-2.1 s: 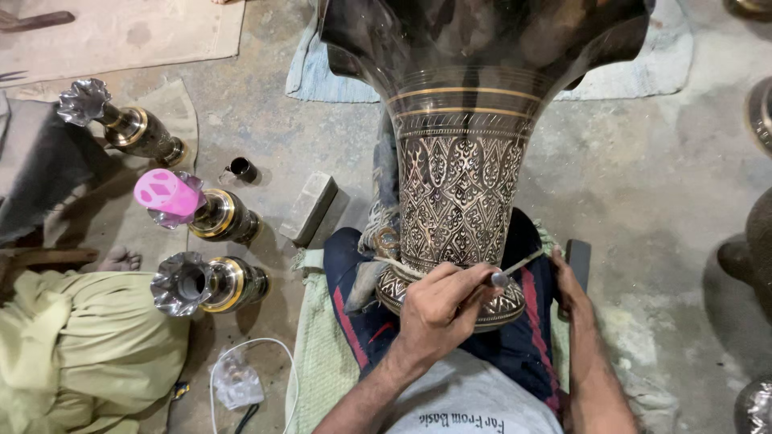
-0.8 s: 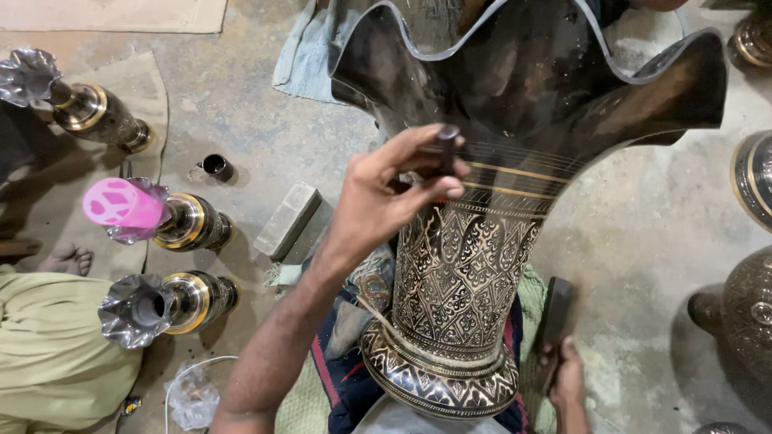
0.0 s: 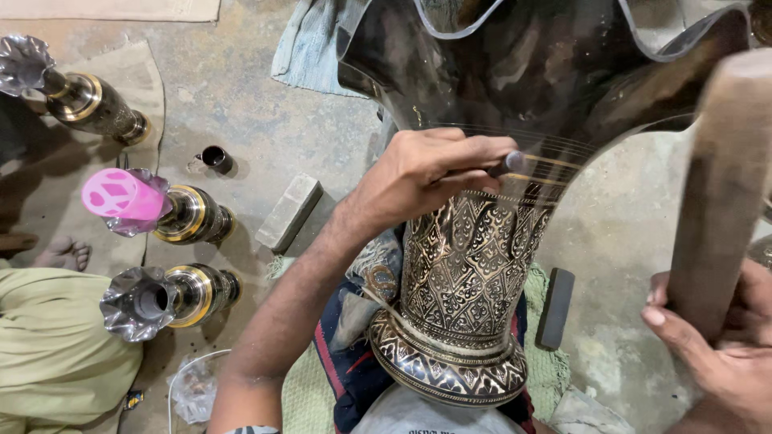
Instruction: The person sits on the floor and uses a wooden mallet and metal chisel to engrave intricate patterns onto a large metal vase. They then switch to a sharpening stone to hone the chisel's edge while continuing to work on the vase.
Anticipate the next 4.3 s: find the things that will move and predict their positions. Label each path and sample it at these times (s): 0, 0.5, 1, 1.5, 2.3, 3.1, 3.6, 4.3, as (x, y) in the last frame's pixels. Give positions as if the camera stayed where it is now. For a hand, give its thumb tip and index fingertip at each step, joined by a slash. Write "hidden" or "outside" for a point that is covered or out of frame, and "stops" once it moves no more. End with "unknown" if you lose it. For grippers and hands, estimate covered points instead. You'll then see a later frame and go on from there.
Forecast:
metal chisel: (504, 164) (509, 168) (505, 171) (505, 175) hidden (510, 162) (509, 172) (518, 180)
wooden mallet stick: (721, 199) (618, 183) (593, 166) (589, 172) (565, 188) (606, 149) (609, 145) (592, 161)
left hand: (495, 189)/(518, 145) (493, 191)/(518, 145) (497, 189)/(508, 159) (493, 191)/(506, 159) (478, 185)/(484, 173) (494, 188)/(502, 157) (499, 190)/(520, 155) (503, 195)/(523, 162)
right hand: (653, 303)/(672, 280) (677, 269)/(708, 221) (659, 242)/(682, 180) (667, 247)/(657, 170) (663, 234)/(652, 167) (662, 248)/(681, 168) (639, 243)/(672, 176) (645, 212)/(668, 186)

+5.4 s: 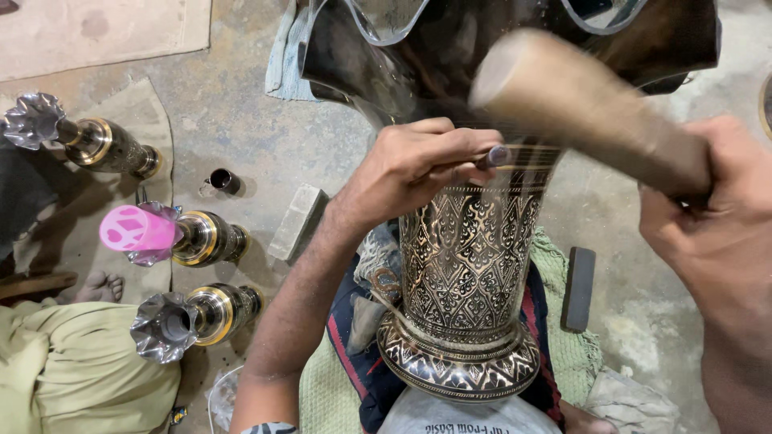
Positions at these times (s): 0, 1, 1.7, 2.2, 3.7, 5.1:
metal chisel: (490, 158) (496, 149) (488, 158) (495, 149) (499, 143) (522, 139)
wooden mallet stick: (591, 115) (556, 117) (539, 139) (575, 114) (646, 120) (704, 130)
left hand: (478, 175)/(491, 142) (489, 171)/(499, 129) (486, 169)/(502, 136) (485, 169)/(500, 134) (489, 163)/(504, 124) (498, 159)/(524, 115)
right hand: (650, 175)/(666, 160) (635, 206)/(623, 127) (637, 191)/(624, 135) (645, 194)/(659, 118) (631, 192)/(692, 91) (644, 194)/(666, 161)

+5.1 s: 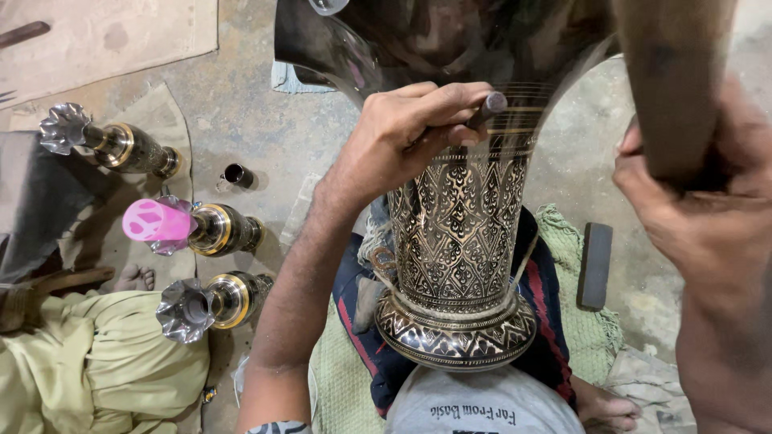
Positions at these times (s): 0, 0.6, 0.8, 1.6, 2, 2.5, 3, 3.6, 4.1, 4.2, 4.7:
metal chisel: (486, 111) (476, 107) (477, 108) (472, 125) (475, 127) (494, 115) (475, 96) (506, 108) stops
wooden mallet stick: (673, 78) (667, 98) (596, 89) (531, 108) (536, 114) (626, 92) (700, 127) (651, 76) (584, 78) (637, 69) (694, 62)
left hand: (467, 134)/(483, 86) (472, 132)/(478, 82) (472, 132)/(477, 93) (470, 139)/(480, 101) (473, 137)/(478, 105) (481, 136)/(497, 89) (476, 128)/(480, 73) (490, 144)/(502, 85) (486, 140)/(498, 83) (486, 140)/(495, 82) (489, 144)/(502, 87)
right hand: (618, 157)/(634, 117) (594, 183)/(624, 161) (585, 190)/(623, 151) (610, 174)/(621, 149) (613, 177)/(624, 149) (623, 167)/(646, 143) (636, 187)/(648, 143) (650, 151)/(668, 149) (640, 144)/(654, 138) (644, 144)/(658, 133) (629, 136)/(642, 134)

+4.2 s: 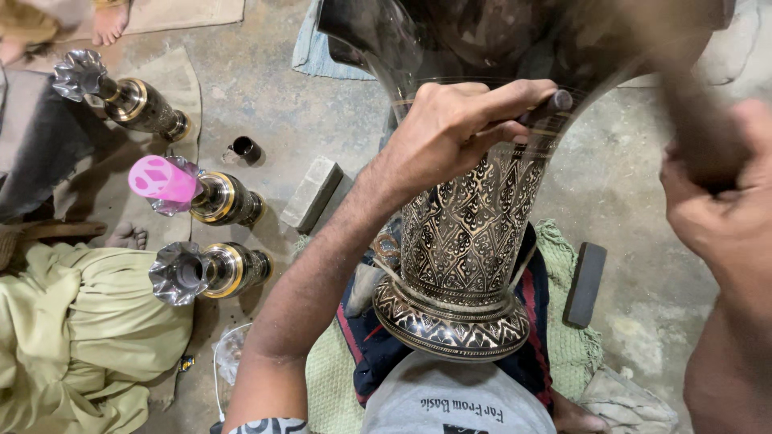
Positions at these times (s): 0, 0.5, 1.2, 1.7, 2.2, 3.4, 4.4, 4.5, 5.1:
metal chisel: (551, 105) (556, 109) (561, 109) (564, 108) (569, 105) (570, 113) (580, 114) (582, 113) (586, 116)
wooden mallet stick: (682, 90) (740, 88) (622, 107) (750, 128) (751, 114) (625, 97) (649, 107) outside (674, 122)
left hand: (527, 138)/(548, 81) (530, 142)/(555, 86) (532, 140)/(552, 89) (536, 137)/(562, 81) (543, 137)/(569, 78) (538, 142)/(570, 90) (553, 144)/(586, 88) stops
right hand: (677, 163)/(693, 154) (664, 154)/(678, 153) (674, 162)/(685, 158) (665, 164)/(680, 168) (659, 156)/(670, 149) (675, 162)/(681, 144) (690, 172)/(700, 166) (675, 171)/(693, 164) (648, 187)/(663, 170)

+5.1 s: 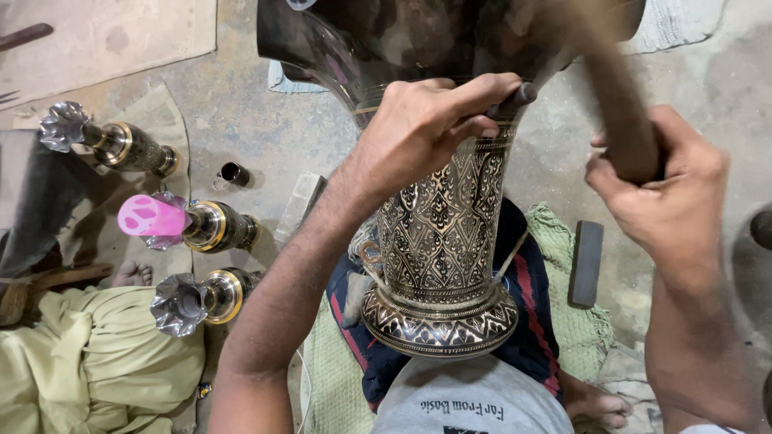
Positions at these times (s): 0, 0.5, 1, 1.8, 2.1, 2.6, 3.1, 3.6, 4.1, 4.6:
large engraved black metal vase: (449, 166) (449, 166) (449, 166) (449, 166) (449, 166) (449, 166) (449, 166) (447, 145) (445, 152) (439, 165)
metal chisel: (516, 99) (516, 100) (514, 103) (519, 102) (514, 104) (267, 172) (253, 198) (285, 78) (252, 66) (193, 43)
wooden mallet stick: (613, 90) (558, 92) (682, 80) (685, 85) (703, 94) (576, 255) (573, 268) (488, 373) stops
left hand: (497, 128)/(510, 73) (493, 131)/(511, 76) (494, 132)/(515, 77) (498, 129)/(519, 75) (491, 134)/(514, 81) (284, 183)/(270, 162) (269, 194)/(258, 186) (248, 52)/(283, 75) (220, 30)/(273, 47) (202, 24)/(219, 25)
right hand: (600, 159)/(611, 140) (601, 165)/(607, 141) (589, 151)/(599, 139) (602, 149)/(619, 142) (603, 160)/(617, 147) (578, 278)/(592, 274) (583, 241)/(583, 228) (528, 208)/(552, 158) (556, 290)/(580, 266) (583, 196)/(591, 183)

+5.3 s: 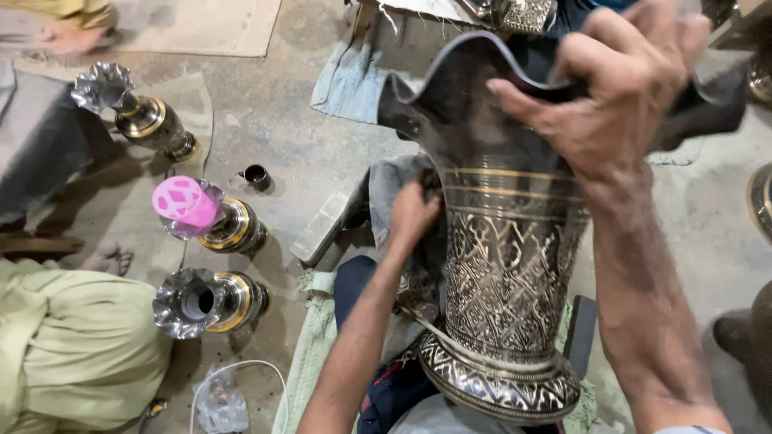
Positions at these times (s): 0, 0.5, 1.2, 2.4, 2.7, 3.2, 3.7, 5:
metal chisel: (428, 187) hidden hidden (384, 344) (394, 351) (385, 259) hidden (357, 283)
gray padding cloth: (398, 211) (407, 203) (405, 212) (423, 241) (423, 241) (423, 241) (408, 239) (426, 258)
left hand: (440, 187)/(425, 172) (496, 195)/(500, 187) (465, 167)/(477, 169) (383, 376)/(379, 334) (399, 377)/(395, 333) (404, 252)/(399, 239) (427, 171)/(428, 157) (399, 283)/(373, 292)
right hand: (516, 100)/(575, 88) (548, 107)/(599, 107) (498, 92)/(548, 90) (567, 83)/(635, 56) (597, 106)/(657, 92) (626, 117)/(683, 76) (583, 72)/(647, 111) (604, 317)/(604, 305)

